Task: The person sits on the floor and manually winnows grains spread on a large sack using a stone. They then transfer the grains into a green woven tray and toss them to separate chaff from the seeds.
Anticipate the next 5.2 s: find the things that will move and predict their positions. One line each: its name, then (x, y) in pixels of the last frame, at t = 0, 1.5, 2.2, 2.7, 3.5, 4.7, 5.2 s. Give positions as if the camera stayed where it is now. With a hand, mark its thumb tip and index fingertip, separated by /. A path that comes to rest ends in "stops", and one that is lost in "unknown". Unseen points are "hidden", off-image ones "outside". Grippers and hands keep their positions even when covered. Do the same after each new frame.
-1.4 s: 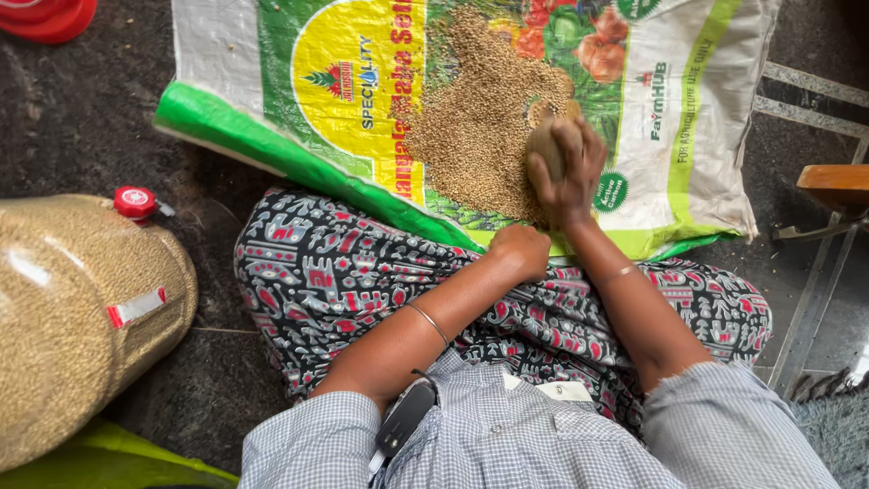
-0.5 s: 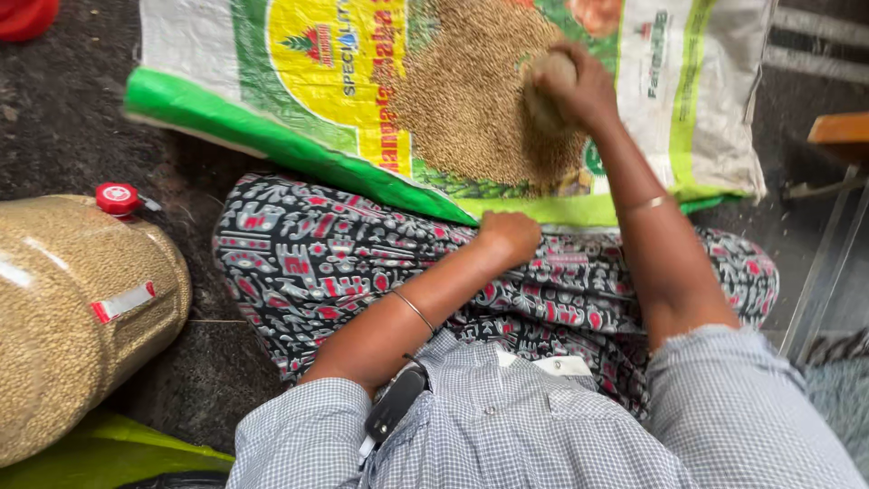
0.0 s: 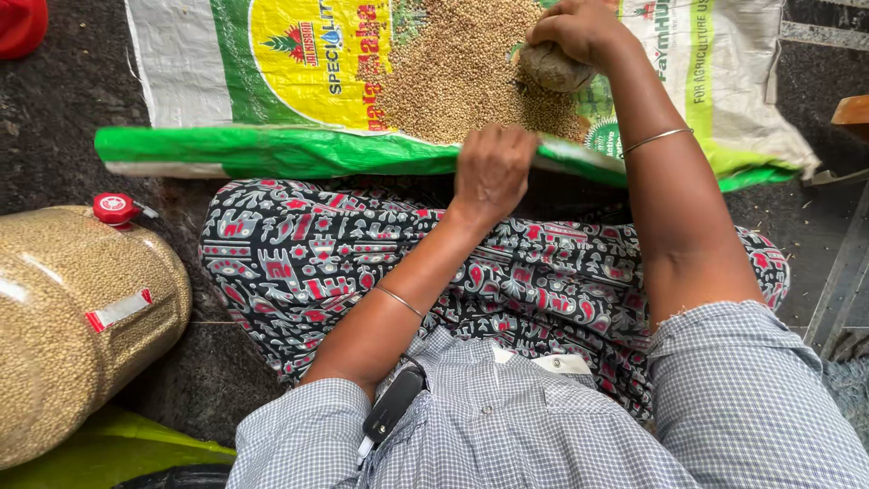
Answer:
rounded grey-brown stone: (554, 65) (549, 64) (539, 114) (544, 40) (471, 91) (464, 54) outside
pile of tan grains: (464, 68) (467, 73) (470, 75) (463, 72) (452, 63) (459, 53) (478, 89)
left hand: (519, 143)/(531, 138) (531, 176)/(510, 176) (512, 200)/(508, 196) (513, 218)/(511, 215) (519, 230)/(514, 212) (470, 148)/(462, 138) (311, 4)/outside
right hand: (532, 38)/(535, 29) (530, 34)/(540, 21) (518, 116)/(537, 72) (520, 37)/outside (449, 112)/(459, 69) (445, 64)/(460, 19) outside

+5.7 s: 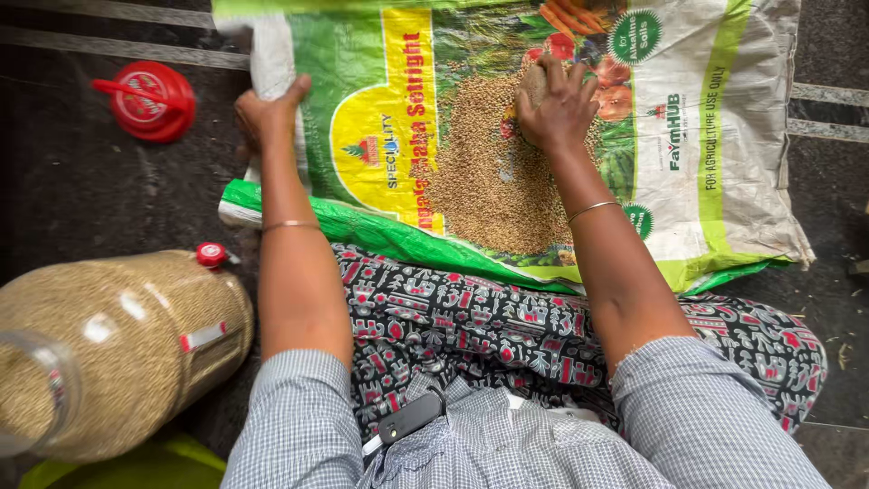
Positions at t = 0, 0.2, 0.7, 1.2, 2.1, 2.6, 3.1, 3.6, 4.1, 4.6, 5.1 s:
rounded grey-brown stone: (543, 87) (538, 92) (537, 138) (537, 125) (522, 110) (516, 154) (498, 109) (482, 142) (452, 120) (453, 169) (485, 108)
green, yellow and white printed sack: (513, 133) (528, 134) (501, 132) (493, 117) (491, 126) stops
pile of tan grains: (505, 166) (500, 167) (500, 182) (498, 176) (502, 174) (503, 155) (502, 171) (508, 156) (513, 155) (501, 155) (501, 161)
left hand: (310, 87)/(278, 99) (330, 86)/(310, 93) (300, 74)/(239, 71) (420, 157)/(415, 129) (414, 154)/(397, 136) (415, 164)/(407, 133) (415, 176)/(407, 138) (411, 171)/(406, 134) (410, 152)/(401, 141) (403, 159)/(403, 151) (412, 159)/(399, 135)
right hand: (524, 94)/(545, 64) (523, 98)/(548, 64) (529, 137)/(547, 101) (517, 136)/(549, 96) (500, 94)/(523, 65) (495, 165)/(517, 131) (481, 97)/(504, 71) (460, 147)/(480, 112) (440, 98)/(455, 80) (433, 186)/(441, 148) (469, 87)/(488, 59)

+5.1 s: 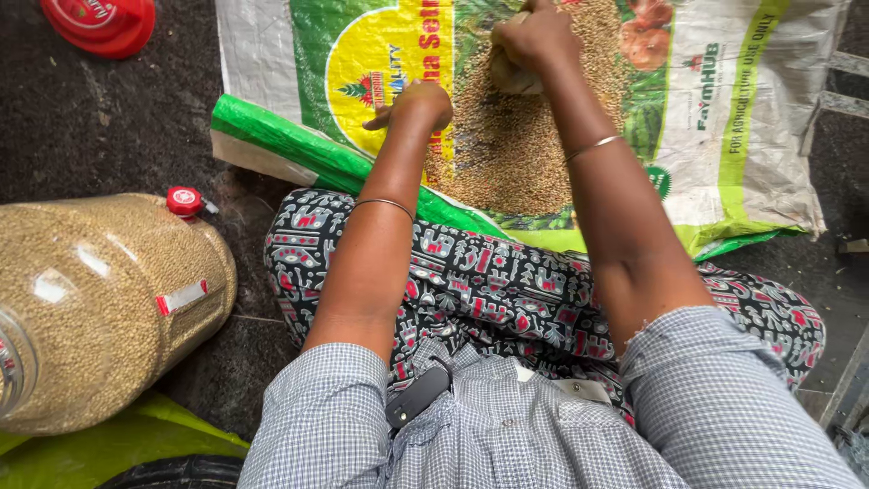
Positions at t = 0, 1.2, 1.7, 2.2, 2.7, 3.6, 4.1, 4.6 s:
rounded grey-brown stone: (516, 60) (566, 66) (552, 131) (635, 60) (576, 128) (514, 52) (654, 40) (526, 99)
pile of tan grains: (527, 122) (529, 127) (534, 115) (543, 128) (552, 117) (560, 114) (540, 129) (564, 113)
left hand: (432, 114)/(417, 85) (446, 117)/(417, 87) (455, 122)/(421, 87) (449, 126)/(429, 101) (451, 125)/(434, 100) (452, 137)/(436, 102) (453, 139)/(432, 101) (458, 142)/(438, 103)
right hand: (501, 33)/(524, 1) (553, 46)/(580, 10) (528, 143)/(559, 106) (627, 35)/(664, 8) (557, 135)/(587, 99) (498, 56)/(519, 14) (649, 24)/outside (504, 114)/(527, 76)

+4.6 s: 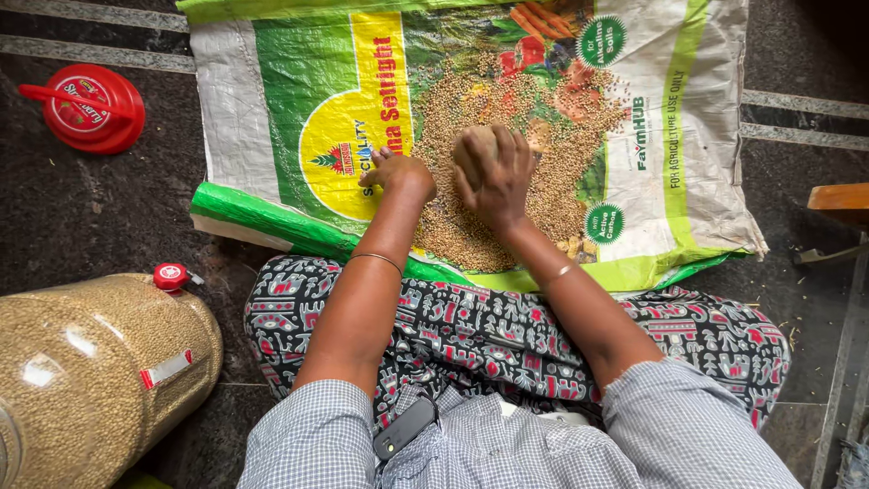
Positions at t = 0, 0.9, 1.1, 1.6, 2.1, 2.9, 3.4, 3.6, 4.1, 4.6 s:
rounded grey-brown stone: (478, 153) (442, 145) (469, 188) (484, 82) (518, 196) (531, 170) (603, 194) (676, 212) (656, 221) (591, 217)
green, yellow and white printed sack: (475, 139) (485, 140) (486, 140) (484, 137) (473, 130) (506, 142) (514, 152) (548, 181) (531, 198) (499, 161)
pile of tan grains: (513, 163) (512, 163) (512, 159) (498, 168) (501, 158) (499, 154) (511, 165) (563, 182) (553, 182) (536, 165)
left hand: (426, 195)/(405, 162) (428, 195)/(411, 157) (422, 191)/(410, 155) (413, 194)/(406, 155) (418, 186)/(409, 157) (473, 285)/(464, 277) (463, 274)/(463, 276) (485, 247)/(496, 249) (469, 316)/(456, 311) (516, 307)/(524, 251)
right hand: (461, 168)/(475, 135) (424, 155)/(428, 119) (453, 207)/(455, 168) (472, 68)/(486, 38) (497, 182)/(506, 156) (517, 170)/(530, 142) (608, 187)/(613, 156) (711, 192)/(701, 167) (690, 200)/(682, 185) (576, 207)/(604, 182)

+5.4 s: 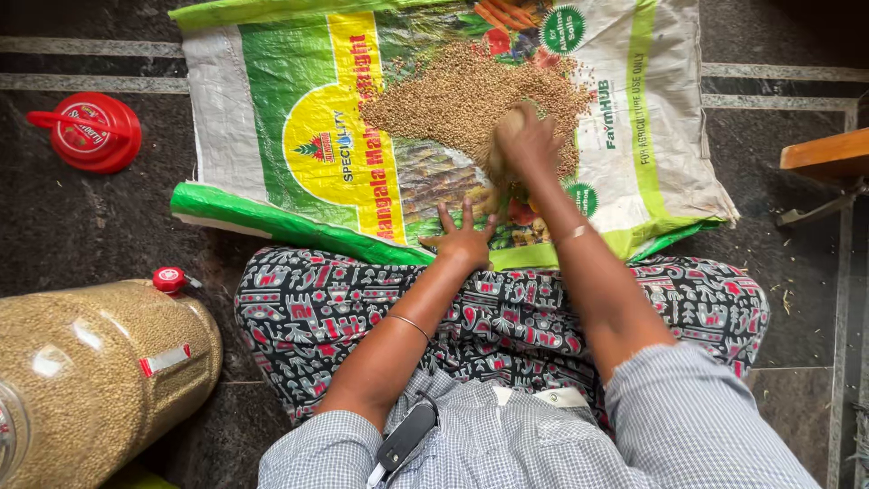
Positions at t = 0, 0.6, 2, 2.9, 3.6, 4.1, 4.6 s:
rounded grey-brown stone: (509, 143) (497, 84) (506, 93) (539, 127) (511, 142) (539, 137) (601, 98)
green, yellow and white printed sack: (451, 128) (454, 124) (455, 121) (459, 117) (452, 121) (457, 115) (462, 111)
left hand: (493, 268)/(495, 217) (494, 265)/(490, 246) (496, 270)/(497, 244) (499, 262)/(499, 234) stops
right hand: (500, 130)/(518, 110) (486, 71)/(501, 47) (489, 83)/(499, 57) (528, 114)/(542, 104) (500, 131)/(521, 122) (521, 133)/(540, 115) (584, 92)/(604, 77)

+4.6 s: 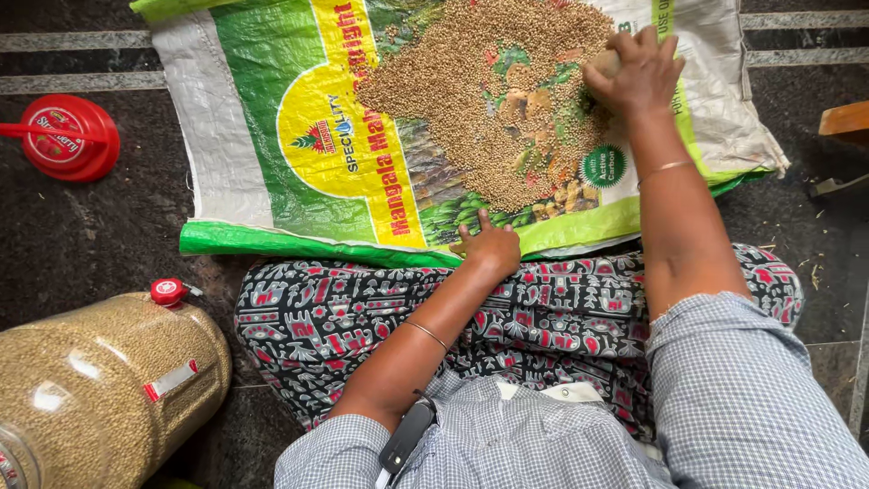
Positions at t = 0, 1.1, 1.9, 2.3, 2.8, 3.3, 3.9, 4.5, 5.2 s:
rounded grey-brown stone: (608, 75) (613, 165) (592, 156) (499, 168) (493, 138) (423, 157) (404, 179) (400, 91) (405, 172)
green, yellow and white printed sack: (459, 95) (494, 125) (440, 123) (412, 116) (409, 117) (408, 115) (428, 115) (439, 124) (428, 111)
pile of tan grains: (486, 87) (509, 104) (471, 106) (451, 97) (452, 94) (450, 95) (440, 97) (461, 106) (438, 101)
left hand: (508, 248)/(507, 226) (508, 265)/(505, 252) (473, 282)/(482, 264) (483, 267)/(475, 252) (484, 263)/(477, 250) (490, 269)/(486, 247) (498, 265)/(488, 241) (504, 272)/(487, 231) (499, 269)/(481, 228)
right hand: (589, 70)/(611, 51) (649, 131)/(634, 141) (594, 133)/(611, 120) (477, 175)/(495, 145) (472, 127)/(497, 106) (400, 168)/(406, 139) (384, 190)/(387, 158) (370, 77)/(389, 55) (383, 177)/(385, 148)

